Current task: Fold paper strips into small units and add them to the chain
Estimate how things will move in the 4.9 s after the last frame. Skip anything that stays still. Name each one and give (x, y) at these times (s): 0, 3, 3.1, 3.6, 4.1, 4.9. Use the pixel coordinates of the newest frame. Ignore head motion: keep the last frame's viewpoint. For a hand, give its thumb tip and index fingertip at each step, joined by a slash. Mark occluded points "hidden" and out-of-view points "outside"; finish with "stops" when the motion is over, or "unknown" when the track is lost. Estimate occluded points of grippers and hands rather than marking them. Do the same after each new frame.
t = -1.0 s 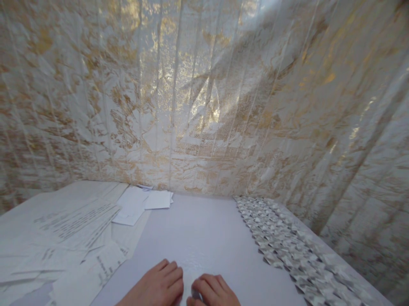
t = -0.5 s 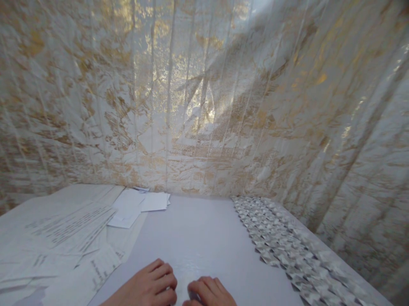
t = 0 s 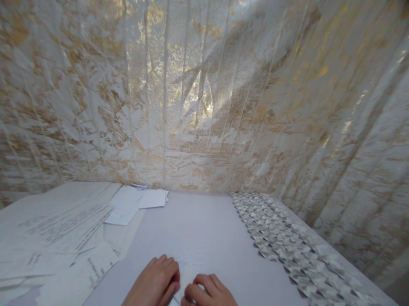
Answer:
small folded white paper: (178, 300) (192, 279) (192, 279) (191, 277) (191, 284) (191, 280)
left hand: (172, 282)/(176, 289) (180, 290)/(187, 293) (182, 288)/(187, 294) (184, 286)/(188, 293) (181, 281)/(185, 287) (173, 286)/(193, 267)
right hand: (183, 286)/(186, 300) (203, 294)/(195, 280) (201, 293)/(194, 278) (198, 283)/(195, 285) (201, 276)/(194, 279) (211, 280)/(195, 266)

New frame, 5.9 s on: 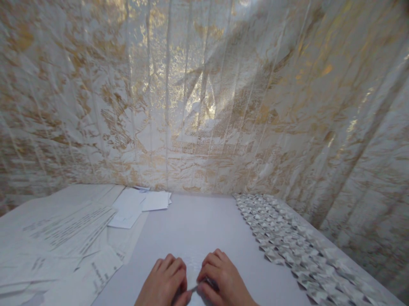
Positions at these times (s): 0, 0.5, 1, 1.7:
left hand: (185, 293)/(184, 295) (183, 278)/(185, 285) (186, 280)/(185, 286) (183, 282)/(190, 279)
right hand: (200, 288)/(197, 284) (198, 275)/(198, 275) (199, 274)/(198, 275) (204, 275)/(198, 270)

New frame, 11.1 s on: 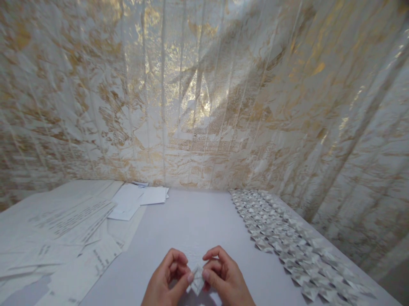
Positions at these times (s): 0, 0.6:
right hand: (202, 272)/(203, 264) (202, 268)/(200, 282)

